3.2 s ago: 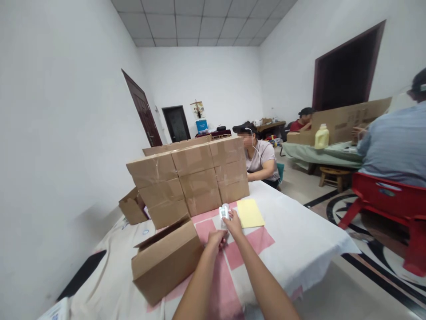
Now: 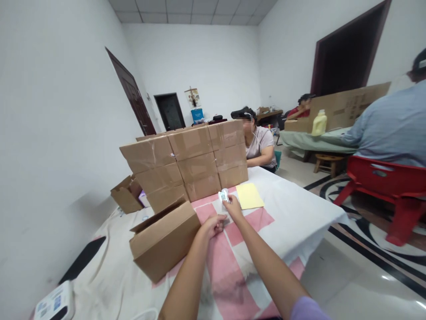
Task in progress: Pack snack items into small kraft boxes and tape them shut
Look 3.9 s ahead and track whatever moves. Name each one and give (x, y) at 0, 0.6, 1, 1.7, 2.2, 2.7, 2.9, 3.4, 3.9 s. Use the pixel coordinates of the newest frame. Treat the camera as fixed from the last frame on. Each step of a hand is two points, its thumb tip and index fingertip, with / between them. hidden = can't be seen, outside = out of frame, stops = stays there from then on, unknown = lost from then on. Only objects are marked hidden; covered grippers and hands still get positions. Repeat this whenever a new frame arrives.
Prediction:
strip of clear tape: hidden (226, 217) (197, 230) (156, 240) (126, 242) (139, 233) (138, 232) (134, 235) (132, 235)
left hand: (226, 213)/(227, 215) (227, 211)/(227, 212) (202, 227)/(204, 237) (154, 235)/(158, 245) (124, 241)/(128, 246) (137, 230)/(131, 237) (137, 228)/(132, 236) (136, 228)/(133, 235) (132, 229)/(131, 235)
right hand: (224, 201)/(226, 197) (230, 198)/(230, 200) (220, 201)/(222, 205) (175, 210)/(176, 213) (176, 215)/(177, 219) (178, 214)/(176, 218) (178, 214)/(177, 218) (164, 222)/(165, 210) (160, 225)/(164, 212)

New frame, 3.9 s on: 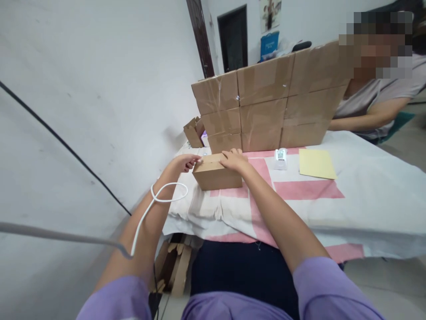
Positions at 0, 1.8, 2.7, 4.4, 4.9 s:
small kraft box with snacks: (218, 172) (216, 173) (223, 168) stops
left hand: (201, 157)/(199, 161) (199, 169)/(195, 174) (206, 187)/(207, 183) unknown
right hand: (220, 161)/(222, 153) (220, 160)/(223, 153) (232, 155)/(238, 152) (242, 130)/(243, 134) (220, 133)/(223, 135)

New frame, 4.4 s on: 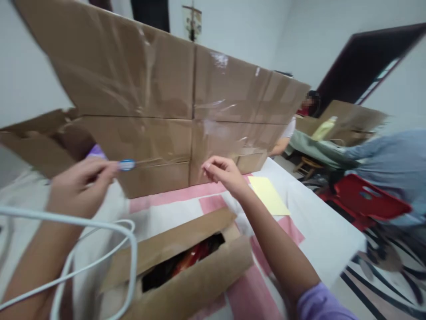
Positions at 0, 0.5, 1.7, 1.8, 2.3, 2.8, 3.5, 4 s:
blue-bordered label sticker: hidden (155, 178) (160, 169) (159, 169) (154, 171) (206, 174) (224, 206) (223, 221)
blue-bordered label sticker: hidden (152, 178) (93, 183) (81, 195) hidden hidden (87, 217) (87, 217)
right hand: (204, 167)/(204, 172) (153, 176)/(161, 177) (158, 166)/(166, 175) (154, 167)/(164, 176) (148, 169)/(160, 177) (204, 175)/(203, 175) (226, 206)/(222, 209) (222, 218)/(216, 211)

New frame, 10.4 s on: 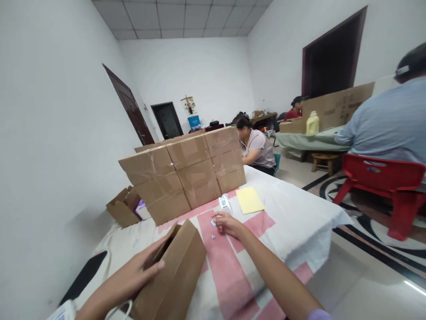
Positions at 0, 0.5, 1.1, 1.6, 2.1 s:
small kraft box with snacks: (172, 274) (177, 263) (166, 287) (170, 282) (170, 281)
blue-bordered label sticker: (214, 223) (213, 221) (213, 223) (205, 248) (203, 251)
left hand: (165, 263)/(170, 236) (174, 269)/(174, 243) (169, 291)/(175, 253) (164, 305)/(178, 259) (165, 304)/(178, 259)
right hand: (213, 221)/(213, 217) (214, 219)/(213, 215) (211, 223)/(215, 221) (205, 246)/(210, 244) (201, 245)/(207, 248)

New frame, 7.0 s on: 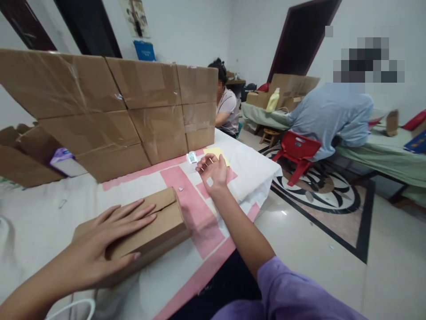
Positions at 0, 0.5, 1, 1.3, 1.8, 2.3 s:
small kraft box with snacks: (136, 231) (147, 228) (149, 222) stops
blue-bordered label sticker: (210, 181) (196, 194) (181, 207) (181, 207) (183, 206) (184, 205)
right hand: (218, 156)/(209, 158) (184, 173)/(170, 183) (194, 168)/(185, 175) (182, 200)/(178, 193) (180, 200)/(177, 193) (194, 206)/(194, 188)

